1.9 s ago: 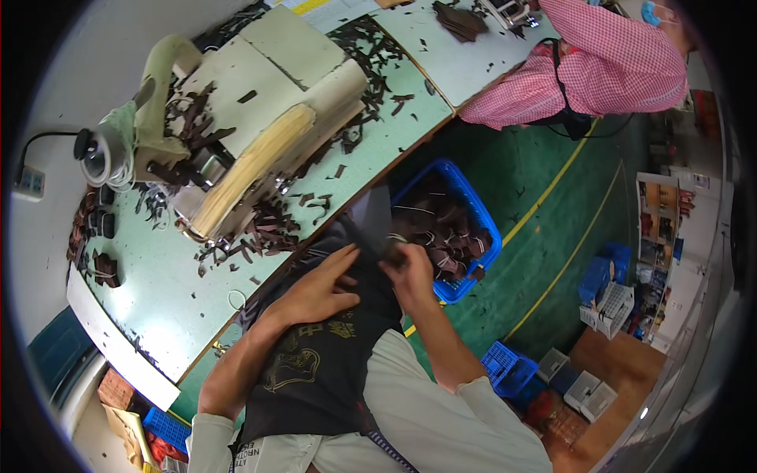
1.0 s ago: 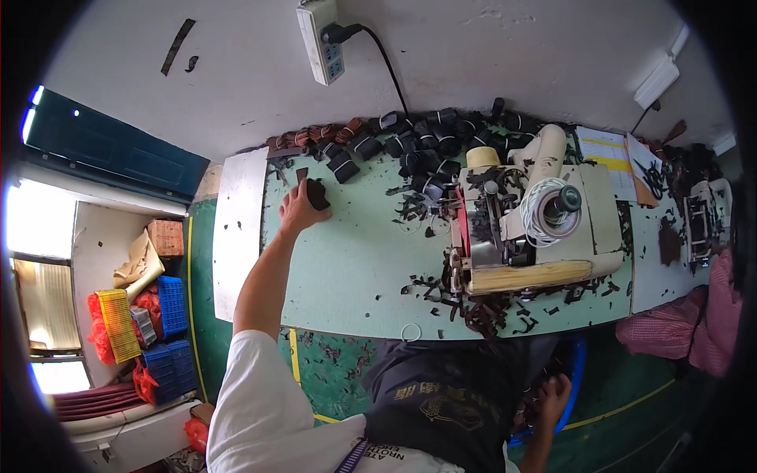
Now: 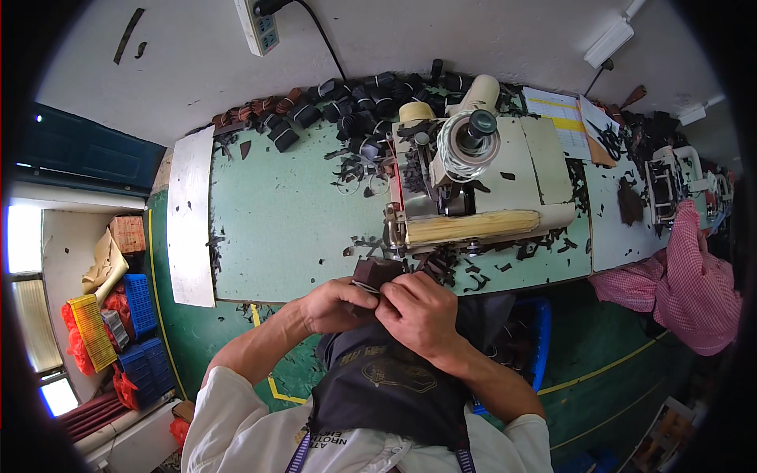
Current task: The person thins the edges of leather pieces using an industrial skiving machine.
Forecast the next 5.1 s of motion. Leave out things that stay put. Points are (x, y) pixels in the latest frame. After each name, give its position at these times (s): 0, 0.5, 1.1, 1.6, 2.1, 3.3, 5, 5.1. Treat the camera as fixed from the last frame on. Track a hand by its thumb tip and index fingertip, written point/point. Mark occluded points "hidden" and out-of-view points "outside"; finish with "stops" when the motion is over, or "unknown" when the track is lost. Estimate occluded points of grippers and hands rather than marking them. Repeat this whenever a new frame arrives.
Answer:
stack of brown leather pieces: (374, 279) (385, 339) (408, 300) (347, 257) (307, 268) (275, 265) (243, 284) (250, 282)
white rubber band: (365, 287) (412, 320) hidden hidden hidden hidden hidden hidden
left hand: (373, 300)/(393, 287) (362, 368)/(402, 328) (398, 333)/(429, 298) (364, 280)/(338, 247) (333, 285)/(315, 256) (303, 274)/(296, 256) (271, 288)/(270, 278) (278, 287)/(275, 274)
right hand: (390, 296)/(388, 289) (425, 316)/(436, 328) (500, 261)/(504, 262) (349, 265)/(368, 237) (314, 264)/(318, 256) (306, 263)/(312, 258) (281, 261)/(286, 253) (280, 284)/(289, 276)

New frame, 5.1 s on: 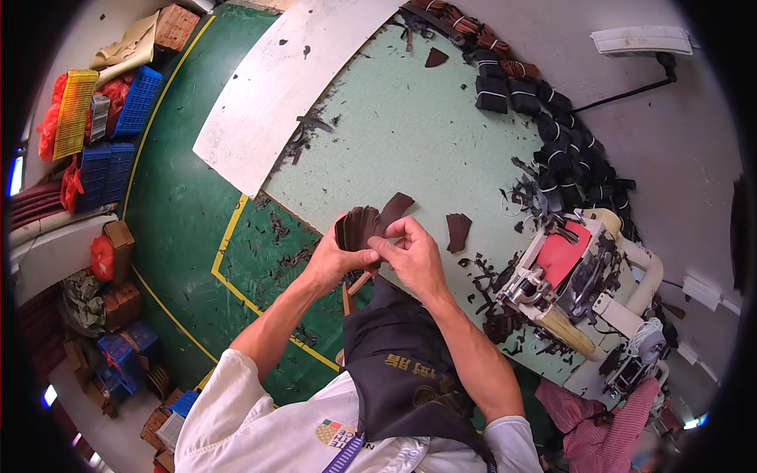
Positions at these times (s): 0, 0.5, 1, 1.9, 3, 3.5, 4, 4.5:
stack of brown leather pieces: (357, 229) (370, 235) (375, 233) (347, 237) (381, 243) (335, 227) (367, 250) (376, 252)
left hand: (378, 251)/(369, 220) (388, 252)/(389, 233) (386, 246)/(390, 230) (366, 254)/(361, 230) (390, 258)/(398, 246) (352, 236)/(353, 232) (382, 266)/(381, 260) (381, 253)/(387, 266)
right hand: (375, 241)/(387, 236) (395, 241)/(400, 233) (460, 230)/(464, 212) (381, 228)/(398, 219) (406, 249)/(412, 218) (395, 226)/(405, 214) (376, 247)/(385, 242) (392, 250)/(400, 234)

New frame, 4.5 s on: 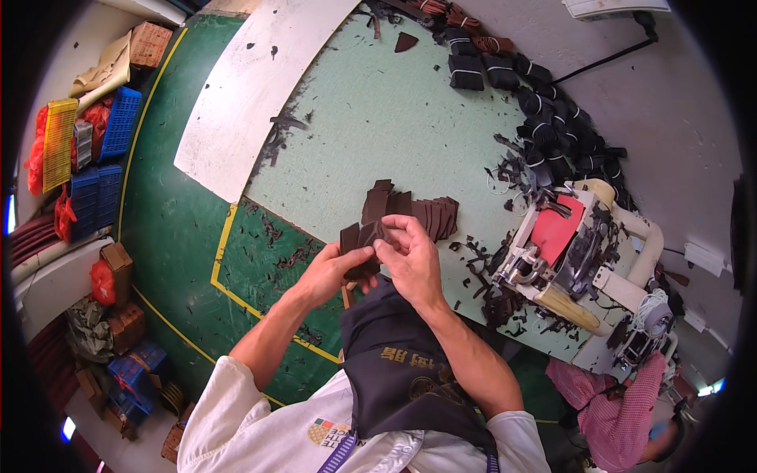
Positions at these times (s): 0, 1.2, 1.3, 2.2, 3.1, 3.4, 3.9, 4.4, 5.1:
stack of brown leather pieces: (361, 245) (358, 242) (353, 243) (393, 243) (435, 284) (447, 293) (495, 299) (533, 303) (537, 274)
left hand: (367, 246)/(374, 259) (359, 236)/(372, 244) (348, 232)/(362, 240) (387, 258)/(378, 200) (426, 287)/(424, 274) (440, 289)/(443, 273) (447, 363)/(456, 345) (531, 300)/(526, 290) (540, 265)/(529, 260)
right hand: (377, 242)/(384, 224) (373, 240)/(374, 227) (370, 240)/(371, 228) (382, 253)/(397, 244) (445, 288)/(446, 273) (485, 296)/(489, 289) (455, 365)/(452, 351) (542, 308)/(544, 304) (563, 307)/(566, 298)

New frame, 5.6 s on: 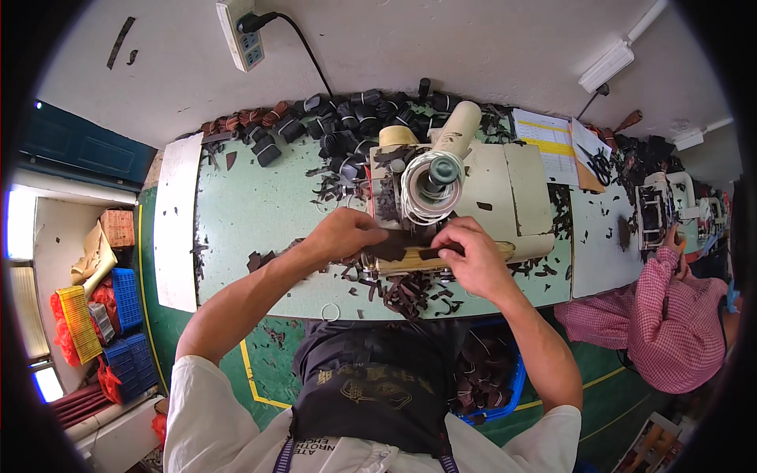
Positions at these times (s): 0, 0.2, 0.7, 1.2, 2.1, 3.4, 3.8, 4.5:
stack of brown leather pieces: (389, 246) (386, 247) (385, 246) (403, 245) (438, 251) (387, 255) stops
left hand: (379, 239)/(377, 243) (379, 240)/(374, 243) (378, 241)/(374, 241) (386, 240)/(381, 242) (400, 284)/(400, 268) (391, 238)/(383, 237) (391, 239)/(386, 233) (383, 249)/(383, 242)

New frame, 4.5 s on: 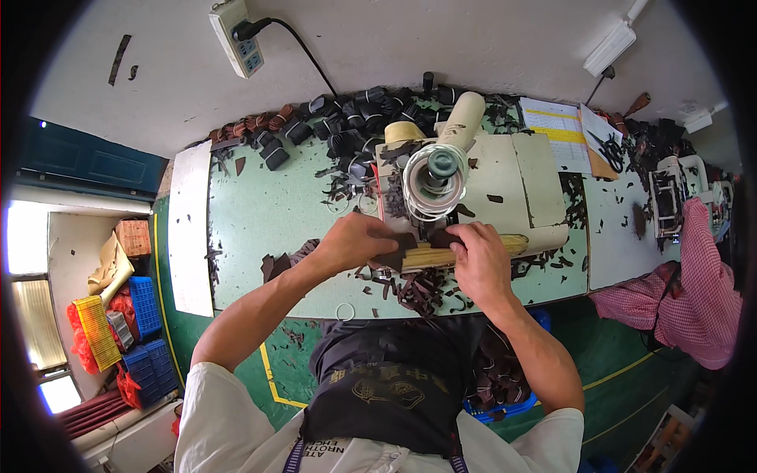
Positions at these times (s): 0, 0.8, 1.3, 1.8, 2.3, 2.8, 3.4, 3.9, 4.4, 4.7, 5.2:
stack of brown leather pieces: (400, 248) (420, 241) (433, 241) (505, 195) (506, 201) stops
pile of brown leather pieces: (305, 251) (305, 251) (305, 251) (305, 251) (304, 256) (314, 266) (323, 274) (360, 350) (393, 290) (380, 252) (385, 255)
left hand: (393, 247)/(393, 240) (398, 240)/(396, 230) (408, 234)/(405, 218) (284, 275)/(284, 268) (308, 286)/(303, 270) (302, 276)/(298, 265) (344, 295)/(327, 259) (358, 366)/(359, 333) (391, 288)/(401, 276) (389, 238)/(385, 239) (397, 237)/(386, 236)
right hand: (454, 247)/(454, 233) (455, 246)/(450, 232) (447, 249)/(442, 233) (508, 204)/(514, 184) (310, 265)/(327, 238) (322, 270)/(330, 257) (336, 267)/(331, 252) (368, 357)/(367, 327) (408, 284)/(411, 266) (450, 243)/(451, 228) (452, 246)/(449, 237)

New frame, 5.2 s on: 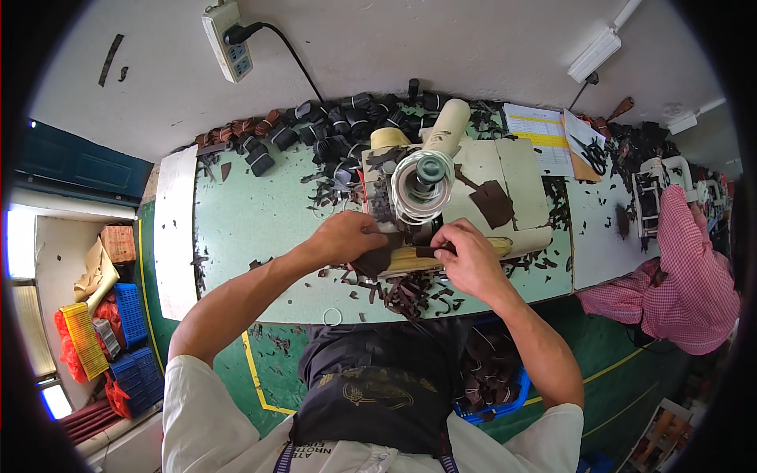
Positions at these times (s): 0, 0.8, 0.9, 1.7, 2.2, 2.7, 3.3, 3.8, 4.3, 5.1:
pile of brown leather pieces: (374, 259) (385, 256) (387, 255) (392, 252) (386, 253) (382, 251) (397, 250) (394, 250) (409, 243) (413, 242)
right hand: (440, 250)/(437, 241) (439, 249)/(433, 237) (435, 247)/(429, 235) (435, 244)/(429, 227) (445, 245)/(441, 231) (451, 250)/(444, 235) (439, 245)/(435, 224) (445, 252)/(434, 226) (448, 253)/(442, 223) (449, 250)/(443, 223)

